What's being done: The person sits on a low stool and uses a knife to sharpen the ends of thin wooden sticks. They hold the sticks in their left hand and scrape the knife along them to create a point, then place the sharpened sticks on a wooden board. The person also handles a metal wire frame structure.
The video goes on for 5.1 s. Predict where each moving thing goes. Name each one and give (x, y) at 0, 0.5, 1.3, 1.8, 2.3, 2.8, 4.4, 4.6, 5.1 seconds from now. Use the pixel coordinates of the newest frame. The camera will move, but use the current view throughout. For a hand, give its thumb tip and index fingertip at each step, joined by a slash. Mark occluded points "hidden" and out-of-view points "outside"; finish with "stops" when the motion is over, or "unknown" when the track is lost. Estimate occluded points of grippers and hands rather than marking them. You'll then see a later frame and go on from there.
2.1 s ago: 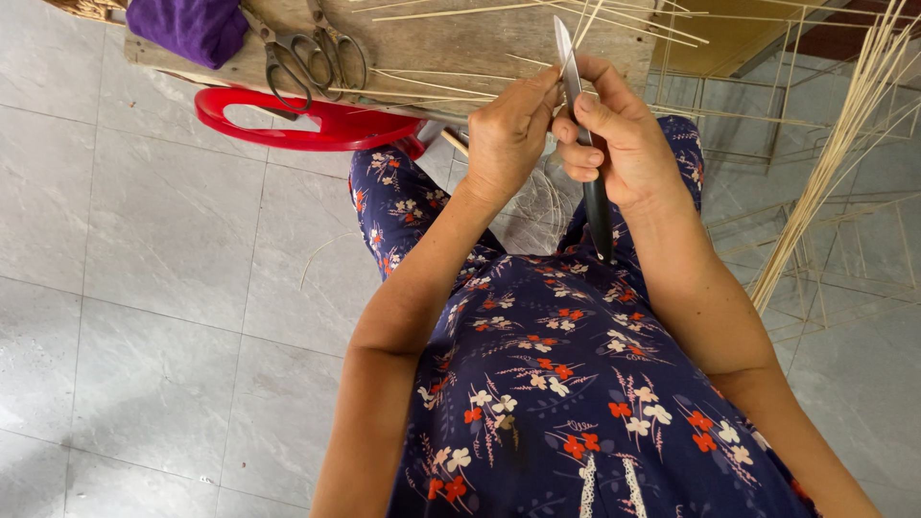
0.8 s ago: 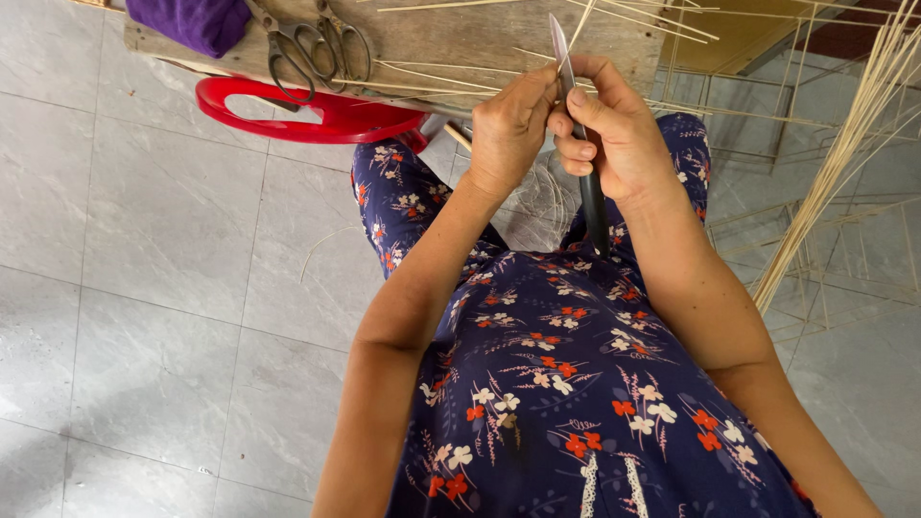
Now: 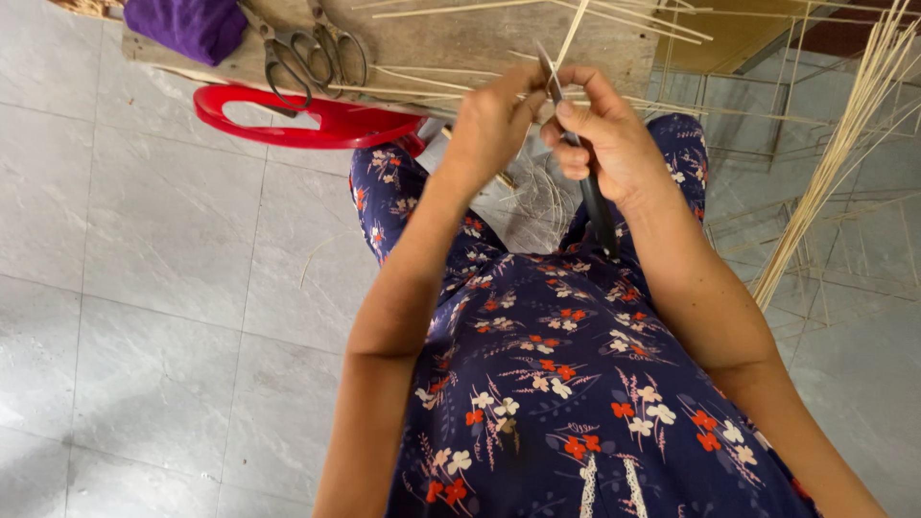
black-handled knife: (576, 147) (575, 154) (580, 228) (589, 159) (595, 171) (581, 193) (843, 232) (806, 198) (725, 117)
thin bamboo stick: (564, 49) (540, 33) (528, 83) (522, 108) (504, 121) (510, 132) outside outside hidden
thin bamboo stick: hidden hidden hidden hidden hidden hidden hidden (786, 75) (504, 34)
left hand: (540, 85)/(538, 60) (544, 43)/(540, 42) unknown
right hand: (564, 98)/(557, 75) (546, 109)/(543, 86) (545, 171)/(534, 168) (557, 145)/(548, 151) (564, 155)/(556, 156) (548, 181)/(535, 182) (809, 203)/(803, 202) (770, 173)/(766, 167) (676, 120)/(687, 108)

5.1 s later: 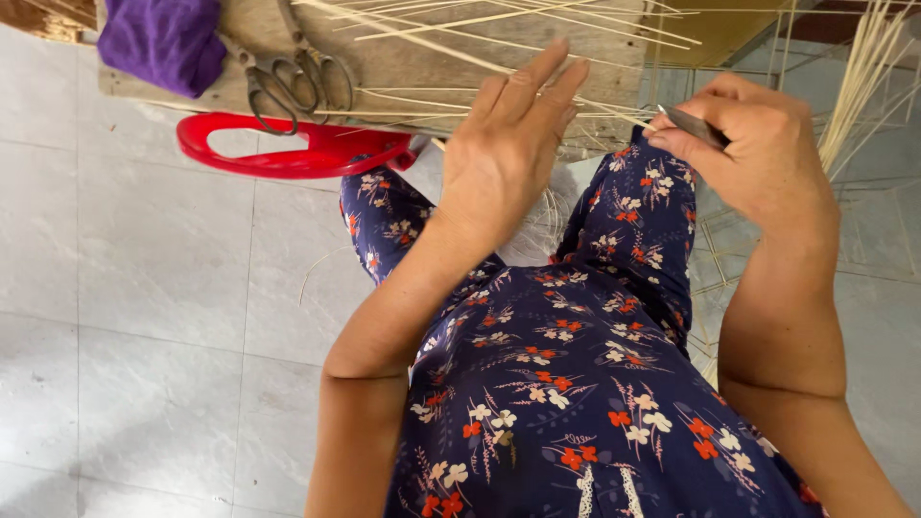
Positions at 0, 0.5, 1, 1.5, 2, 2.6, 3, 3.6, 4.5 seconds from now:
black-handled knife: (705, 132) (874, 223) (641, 175) (599, 195) (593, 188) (596, 184) (610, 168) stops
thin bamboo stick: (482, 63) (544, 123) (659, 122) (631, 123) (621, 129) (622, 124) (621, 129) (624, 135) (611, 166)
left hand: (563, 116)/(580, 69) (536, 152)/(540, 130) (584, 173)/(590, 145) (563, 174)/(565, 149) (565, 176)/(564, 154) (570, 184)/(569, 169) (580, 191)/(583, 169) (589, 198)/(590, 183) (580, 213)/(577, 201)
right hand: (657, 137)/(667, 125) (834, 164)/(870, 102) (643, 181)/(619, 132) (582, 212)/(589, 136) (575, 201)/(589, 142) (579, 196)/(590, 145) (593, 184)/(601, 144) (600, 199)/(610, 155) (597, 197)/(608, 151)

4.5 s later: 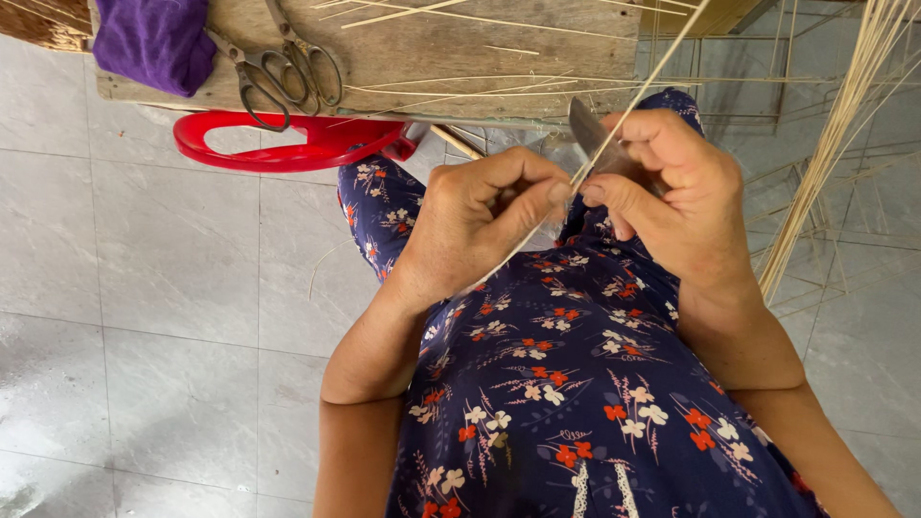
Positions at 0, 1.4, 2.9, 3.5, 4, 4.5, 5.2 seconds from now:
black-handled knife: (607, 152) (721, 129) (748, 134) (760, 114) (765, 73) (779, 53) (778, 63)
thin bamboo stick: (604, 144) (545, 157) (512, 116) hidden hidden hidden hidden
left hand: (572, 196)/(569, 183) (519, 188)/(521, 192) (433, 139)/(438, 140) unknown
right hand: (592, 177)/(602, 127) (669, 106)/(669, 64) (825, 48)/(804, 88) (863, 23)/(824, 24) outside outside outside

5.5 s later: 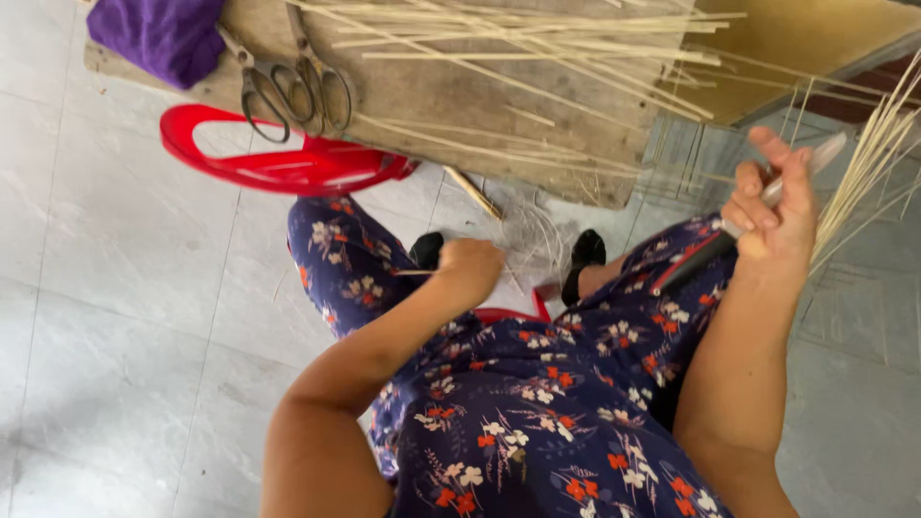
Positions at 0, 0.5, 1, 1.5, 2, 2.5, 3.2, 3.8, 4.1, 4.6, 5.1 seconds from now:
black-handled knife: (745, 219) (693, 235) (568, 284) (604, 236) (585, 287) (588, 310) (564, 350) (564, 348) (564, 349) (561, 346) (567, 341)
thin bamboo stick: (420, 272) (447, 254) (472, 188) (425, 199) (521, 253) (511, 268) (522, 282) (522, 275) (525, 275) (527, 267) (535, 256)
left hand: (482, 270)/(483, 268) (405, 323)/(422, 310) (479, 196)/(490, 183) (510, 257)/(513, 238) (519, 261)/(520, 245) (513, 276)/(516, 251) (522, 293)/(524, 256) (522, 284)/(525, 258) (524, 281)/(527, 258) (526, 273)/(525, 253) (530, 268)/(531, 246)
right hand: (813, 149)/(762, 148) (741, 159)/(691, 166) (532, 247)/(518, 243) (571, 235)/(574, 229) (578, 248)/(552, 236) (610, 279)/(562, 222) (569, 322)/(549, 245) (567, 324)/(550, 249) (569, 326)/(549, 255) (561, 323)/(545, 248) (574, 310)/(553, 249)

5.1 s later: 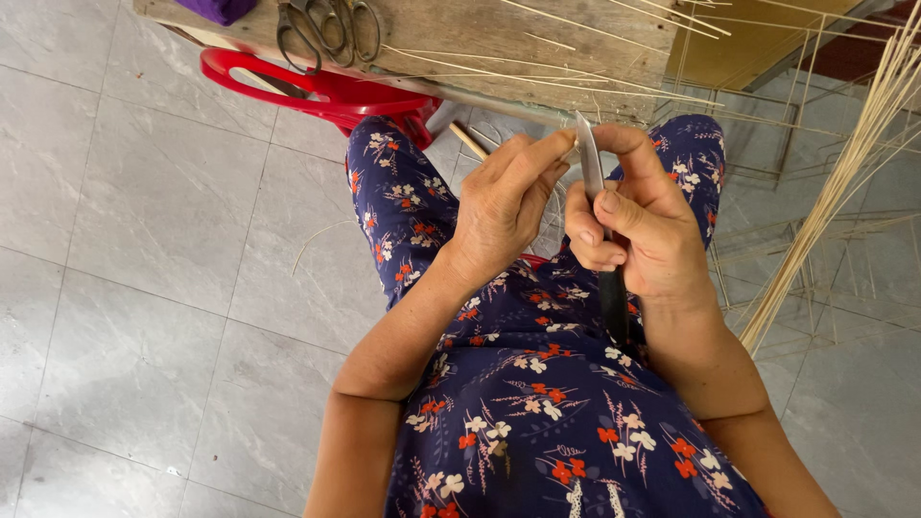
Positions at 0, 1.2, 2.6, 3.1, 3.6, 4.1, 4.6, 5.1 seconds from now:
black-handled knife: (602, 227) (597, 210) (573, 235) (583, 218) (648, 209) (663, 200) (633, 222) (637, 232)
thin bamboo stick: (570, 147) (572, 138) hidden (476, 90) (607, 83) (645, 71) (593, 85) (543, 109)
split bamboo strip: hidden hidden hidden (461, 38) (442, 68) (462, 28) hidden hidden
right hand: (610, 192)/(589, 135) (601, 165)/(592, 109) (541, 181)/(532, 160) (573, 216)/(549, 184) (647, 169)/(614, 161) (671, 158)/(639, 144) (634, 178)/(602, 164) (616, 190)/(595, 137)

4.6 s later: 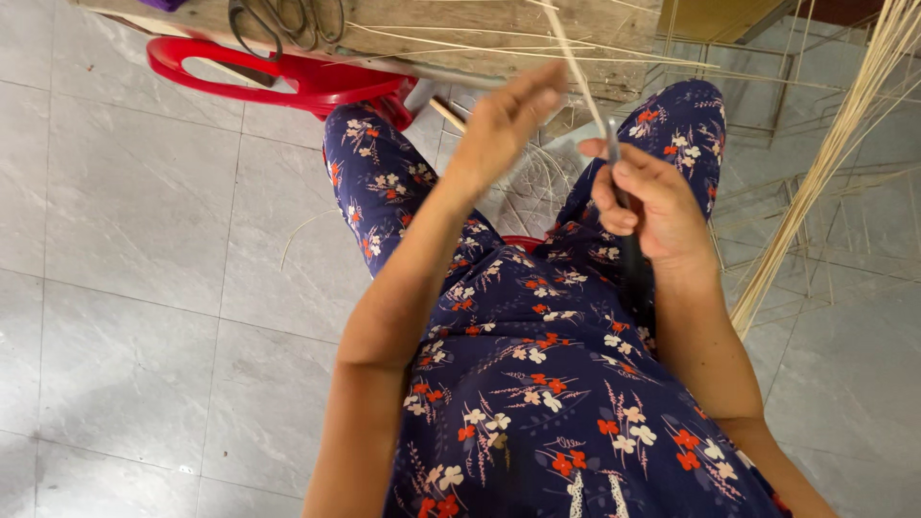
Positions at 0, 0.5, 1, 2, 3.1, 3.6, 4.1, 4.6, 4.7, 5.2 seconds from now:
black-handled knife: (625, 213) (628, 226) (607, 202) (580, 205) (709, 145) (594, 214) (573, 198) (568, 194) stops
thin bamboo stick: (576, 69) (523, 99) (563, 157) (578, 167) (578, 192) (541, 195) (572, 168) (574, 172) stops
left hand: (555, 99)/(557, 64) (513, 127)/(523, 105) (542, 185)/(545, 178) (540, 206)/(541, 210) (500, 259)/(495, 257) (515, 204)/(532, 219) (543, 203)/(539, 194) (545, 212)/(543, 203) (544, 214)/(543, 205) (538, 228)/(535, 220)
right hand: (623, 167)/(589, 152) (604, 184)/(580, 127) (580, 174)/(562, 133) (569, 218)/(564, 169) (718, 91)/(711, 97) (595, 222)/(556, 156) (568, 220)/(560, 167) (561, 210)/(564, 184) (561, 209)/(565, 187) (562, 213)/(566, 197)

